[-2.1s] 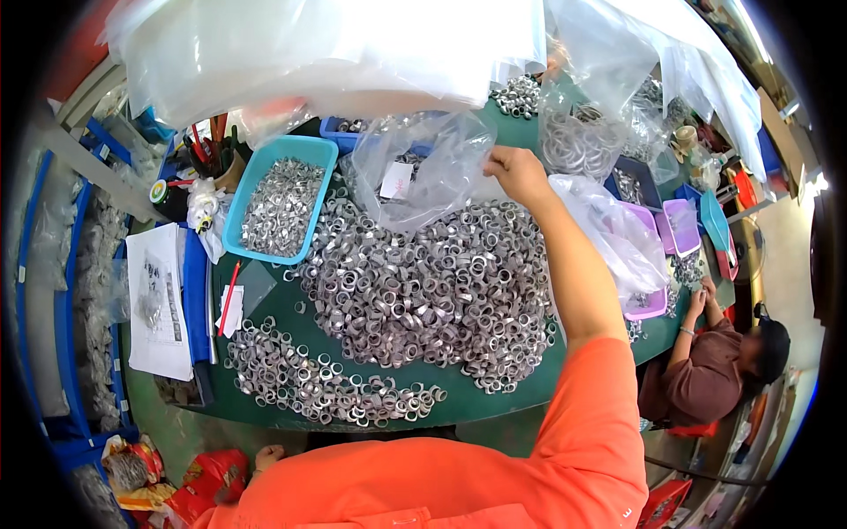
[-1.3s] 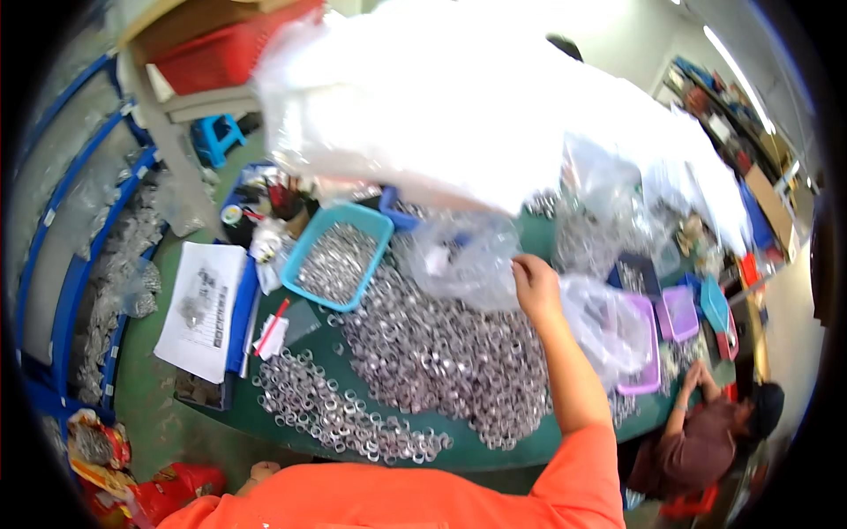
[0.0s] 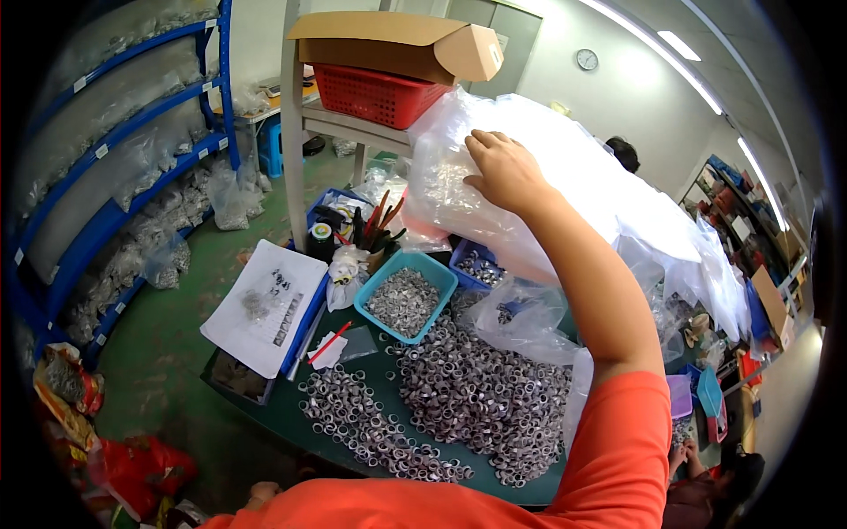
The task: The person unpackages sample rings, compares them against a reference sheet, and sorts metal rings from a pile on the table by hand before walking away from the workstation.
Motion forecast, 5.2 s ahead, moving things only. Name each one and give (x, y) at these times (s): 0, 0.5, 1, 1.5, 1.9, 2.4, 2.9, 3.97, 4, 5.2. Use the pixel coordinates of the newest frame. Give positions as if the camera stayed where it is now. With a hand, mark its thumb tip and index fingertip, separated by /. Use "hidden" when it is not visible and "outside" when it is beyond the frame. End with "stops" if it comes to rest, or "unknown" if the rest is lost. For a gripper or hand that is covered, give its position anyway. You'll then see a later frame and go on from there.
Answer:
small clear plastic bag: hidden (481, 123) (486, 118) (482, 296) (402, 414) (425, 397) (409, 414) (344, 332) (342, 329) (328, 340)
left hand: (276, 485)/(279, 488) (276, 496)/(280, 499) (273, 489)/(277, 489) (295, 441)/(291, 428) (397, 450)/(396, 430) (392, 408)/(391, 404) (385, 411)/(385, 395) (330, 378)/(335, 361) (328, 378)/(332, 360) (284, 434)/(283, 428)
right hand: (476, 169)/(477, 151) (491, 115)/(502, 129) (510, 102)/(511, 114) (472, 281)/(480, 290) (399, 439)/(402, 444) (434, 417)/(432, 411) (441, 406)/(427, 399) (367, 365)/(366, 362) (364, 360)/(362, 356) (358, 252)/(370, 247)

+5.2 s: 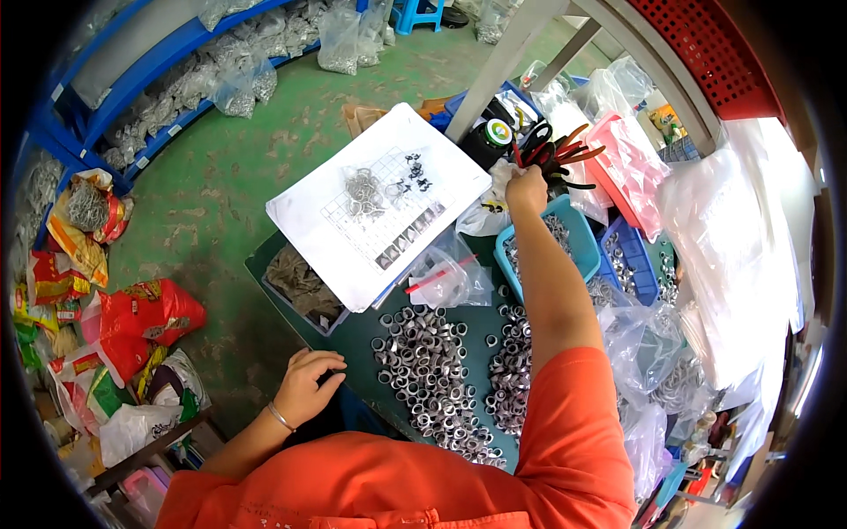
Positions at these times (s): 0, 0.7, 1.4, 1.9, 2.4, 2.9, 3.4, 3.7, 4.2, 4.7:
white bundle wrapped in plastic: (507, 179) (529, 215) (447, 382) (445, 399) (411, 425) (332, 378) (334, 398) (371, 370) (445, 333) (424, 341)
left hand: (341, 377)/(342, 368) (382, 362)/(384, 350) (395, 354)/(416, 339) (420, 383)/(426, 364) (399, 412)/(410, 395) (361, 364)/(367, 354) (337, 396)/(357, 365) (372, 352)/(383, 326) (401, 294)/(421, 274) (398, 357)/(419, 295)
right hand: (514, 171)/(528, 171) (553, 206)/(555, 193) (449, 338)/(452, 323) (433, 360)/(435, 342) (420, 403)/(423, 388) (376, 377)/(380, 354) (370, 359)/(360, 361) (391, 334)/(395, 326) (395, 349)/(419, 300) (383, 364)/(419, 313)

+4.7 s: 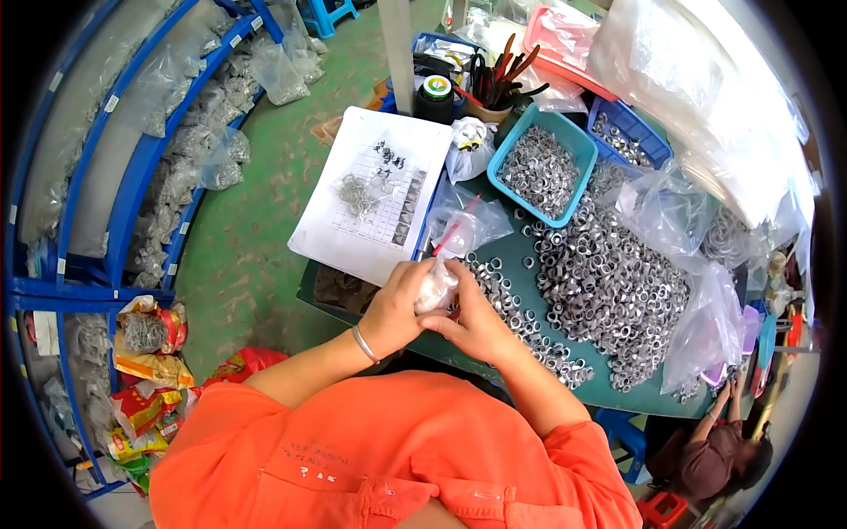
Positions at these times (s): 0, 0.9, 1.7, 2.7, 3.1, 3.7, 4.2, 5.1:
white bundle wrapped in plastic: (435, 288) (430, 277) (445, 263) (449, 234) (441, 224) (366, 139) (329, 122) (393, 138)
reference sheets with bagged sample rings: (373, 193) (373, 193) (373, 193) (373, 193) (373, 193) (393, 211) (375, 214) (372, 219)
left hand: (441, 311)/(431, 253) (432, 302)/(426, 256) (447, 278)/(437, 250) (435, 254)/(433, 221) (431, 231)/(436, 196) (364, 148)/(358, 129) (326, 126)/(319, 113) (384, 140)/(380, 125)
right hand: (429, 322)/(442, 267) (433, 302)/(447, 263) (465, 254)/(457, 245) (468, 228)/(455, 215) (462, 208)/(439, 205) (461, 146)/(477, 151) (441, 177)/(439, 164) (441, 188)/(441, 174)

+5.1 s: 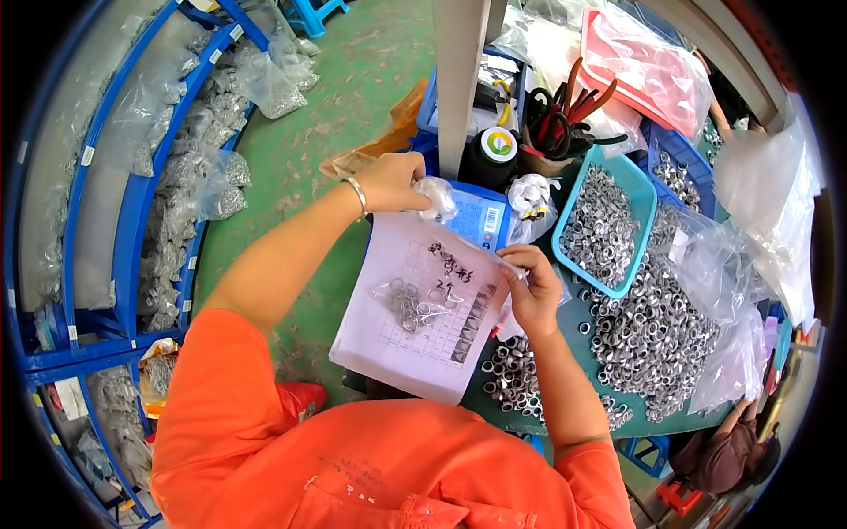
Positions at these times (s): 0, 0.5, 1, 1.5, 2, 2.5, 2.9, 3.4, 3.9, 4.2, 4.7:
reference sheets with bagged sample rings: (421, 304) (426, 318) (429, 312) (437, 301) (437, 307) (437, 296) (424, 270) (428, 271) (438, 280) stops
left hand: (424, 204)/(415, 180) (428, 221)/(432, 189) (431, 213)/(434, 190) (422, 210)/(422, 201) (425, 212)/(438, 192) (411, 184)/(416, 174) (389, 195)/(382, 184) (444, 222)/(442, 181) (409, 218)/(399, 180) (398, 244)/(393, 209) (432, 273)/(428, 275)
right hand: (503, 271)/(504, 259) (481, 250)/(489, 228) (485, 241)/(492, 231) (497, 225)/(501, 219) (495, 230)/(500, 223) (503, 220)/(506, 215) (511, 202)/(524, 187) (484, 230)/(501, 204) (567, 353)/(574, 343) (593, 445)/(599, 440) (590, 476)/(594, 473)

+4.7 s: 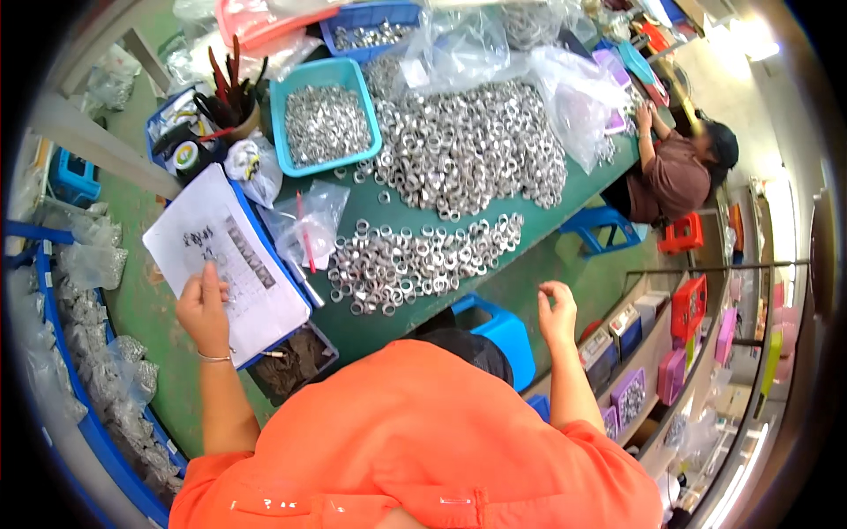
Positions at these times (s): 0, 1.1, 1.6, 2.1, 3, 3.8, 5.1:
blue plastic stool: (494, 339) (494, 339) (471, 322) hidden hidden hidden hidden
studded silver ring: hidden hidden hidden hidden (534, 203) (517, 204) (473, 240)
left hand: (211, 270)/(216, 274) (385, 386)/(380, 388) (457, 328)/(449, 321) (481, 333)/(473, 326) (400, 284)/(390, 270) (460, 312)/(458, 303) (469, 239)/(467, 234)
right hand: (542, 294)/(543, 289) (519, 219)/(515, 210) (524, 224)/(517, 215) (536, 224)/(528, 215) (528, 205)/(531, 196) (519, 212)/(517, 206) (487, 197)/(492, 191)

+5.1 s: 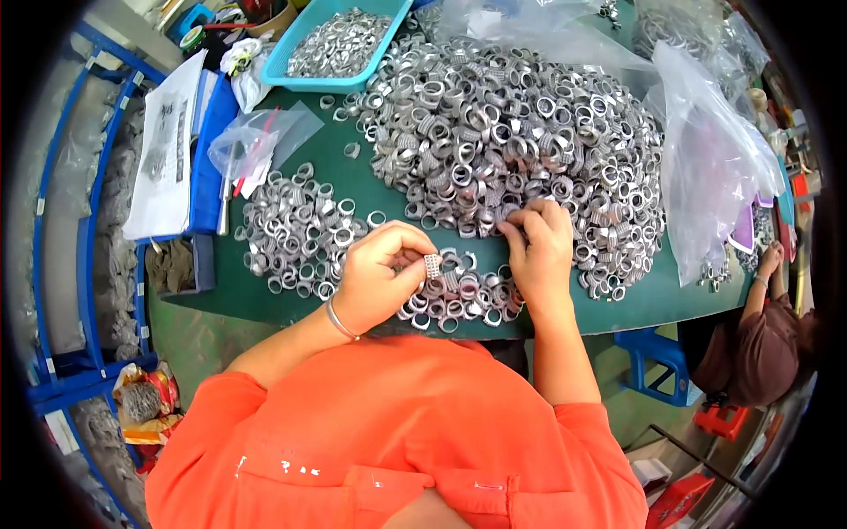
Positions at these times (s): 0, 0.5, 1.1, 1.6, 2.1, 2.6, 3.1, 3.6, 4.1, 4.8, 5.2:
studded silver ring: (433, 266) (414, 283) (365, 325) (378, 308) (419, 336) (415, 346) (380, 289) hidden hidden hidden hidden
studded silver ring: hidden hidden (557, 243) (538, 265) (454, 325) (431, 338) (464, 338) (515, 323) (503, 274) (721, 263) hidden
left hand: (428, 261)/(426, 252) (418, 279)/(413, 269) (372, 319)/(363, 314) (381, 304)/(374, 297) (411, 327)/(415, 322) (408, 337)/(413, 331) (372, 283)/(378, 280) (372, 238)/(386, 235) (378, 239)/(377, 234) (350, 252)/(355, 246) (367, 245)/(371, 237)
right hand: (507, 222)/(516, 216) (515, 214)/(520, 206) (562, 247)/(566, 243) (535, 271)/(540, 259) (454, 316)/(447, 302) (432, 333)/(426, 321) (468, 331)/(467, 323) (517, 320)/(519, 314) (503, 274)/(511, 273) (719, 266)/(725, 258) (722, 236)/(717, 238)

